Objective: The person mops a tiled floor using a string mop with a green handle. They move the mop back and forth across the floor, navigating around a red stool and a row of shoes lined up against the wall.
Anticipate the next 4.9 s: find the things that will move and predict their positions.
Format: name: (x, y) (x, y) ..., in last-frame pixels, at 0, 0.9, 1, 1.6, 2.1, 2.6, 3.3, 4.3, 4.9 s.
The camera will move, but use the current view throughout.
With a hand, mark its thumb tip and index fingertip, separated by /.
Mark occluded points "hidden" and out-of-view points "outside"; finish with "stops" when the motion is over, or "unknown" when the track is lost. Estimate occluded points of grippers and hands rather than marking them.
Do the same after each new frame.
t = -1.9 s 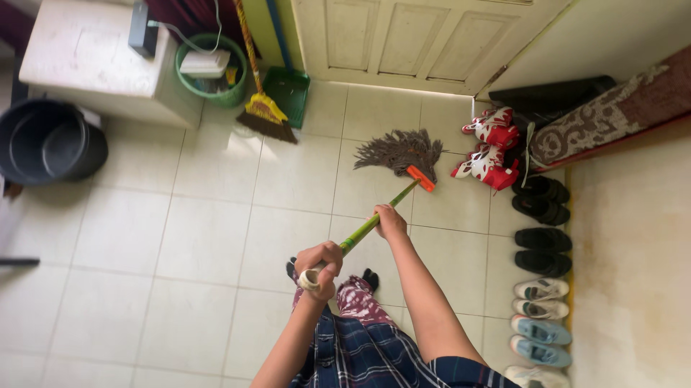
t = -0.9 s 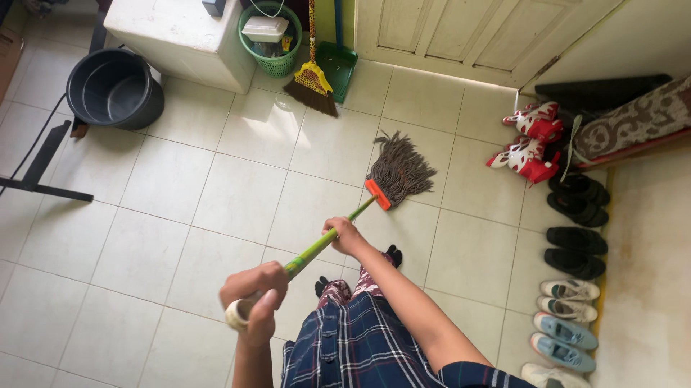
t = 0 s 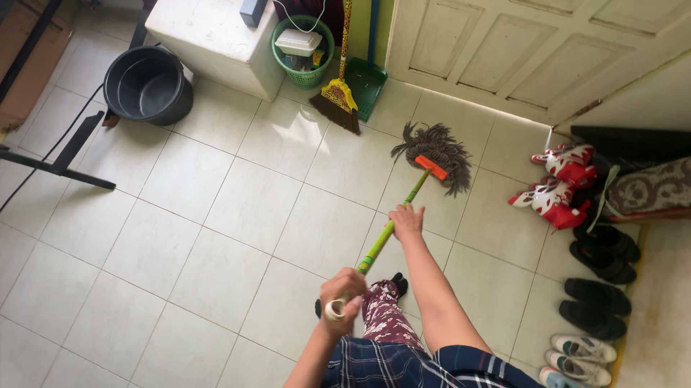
string mop with green handle: (413, 193) (374, 241) (374, 244) (447, 224) (503, 223) (475, 258) (524, 322) (562, 312) (447, 262)
left hand: (359, 298)/(354, 297) (273, 330)/(274, 330) (256, 329)/(260, 332) (342, 276)/(347, 281) (446, 271)/(439, 271) (431, 341)/(412, 328) (451, 344)/(448, 344) (536, 356)/(519, 349) (399, 342)/(388, 337)
right hand: (386, 226)/(392, 221) (336, 251)/(341, 252) (336, 254)/(339, 255) (405, 237)/(403, 234) (453, 239)/(457, 230) (418, 257)/(419, 253) (455, 298)/(454, 297) (493, 298)/(495, 294) (405, 255)/(401, 254)

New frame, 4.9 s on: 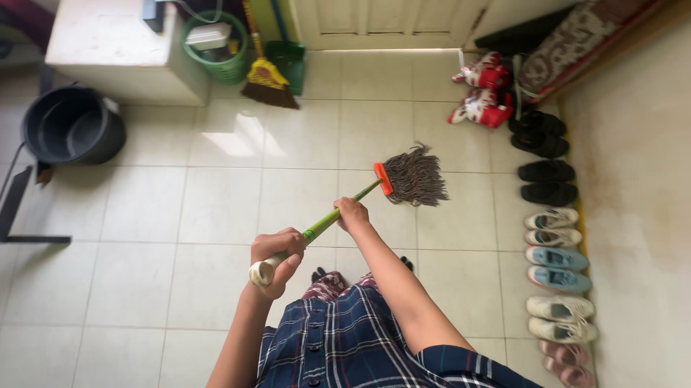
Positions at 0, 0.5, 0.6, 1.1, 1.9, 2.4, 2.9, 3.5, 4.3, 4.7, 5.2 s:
string mop with green handle: (361, 195) (330, 213) (343, 221) (441, 207) (427, 212) (329, 239) (404, 235) (500, 244) (363, 212) (329, 234) (406, 248)
left hand: (298, 258)/(291, 260) (225, 282)/(221, 287) (227, 274)/(223, 280) (372, 252)/(371, 261) (372, 256)/(368, 257) (153, 292)/(162, 287) (271, 242)/(272, 247) (447, 260)/(440, 275) (294, 297)/(297, 322) (205, 304)/(209, 336) (285, 244)/(289, 268)
right hand: (341, 213)/(337, 213) (309, 233)/(307, 232) (317, 237)/(315, 236) (408, 226)/(405, 222) (392, 227)/(389, 226) (286, 256)/(293, 255) (359, 244)/(361, 242) (450, 248)/(452, 245) (326, 227)/(331, 229) (298, 245)/(297, 245) (360, 247)/(361, 248)

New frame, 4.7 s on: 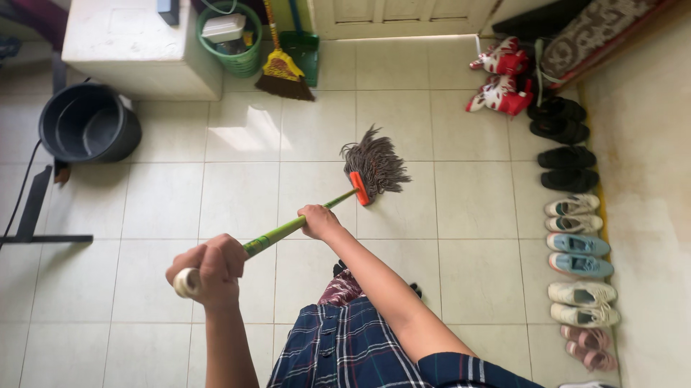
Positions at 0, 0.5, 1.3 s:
string mop with green handle: (334, 203) (409, 221) (502, 244)
left hand: (212, 245)/(216, 276) (289, 202)/(293, 225) (462, 277)/(452, 292)
right hand: (304, 221)/(304, 222) (365, 226)/(366, 227) (452, 252)/(459, 253)

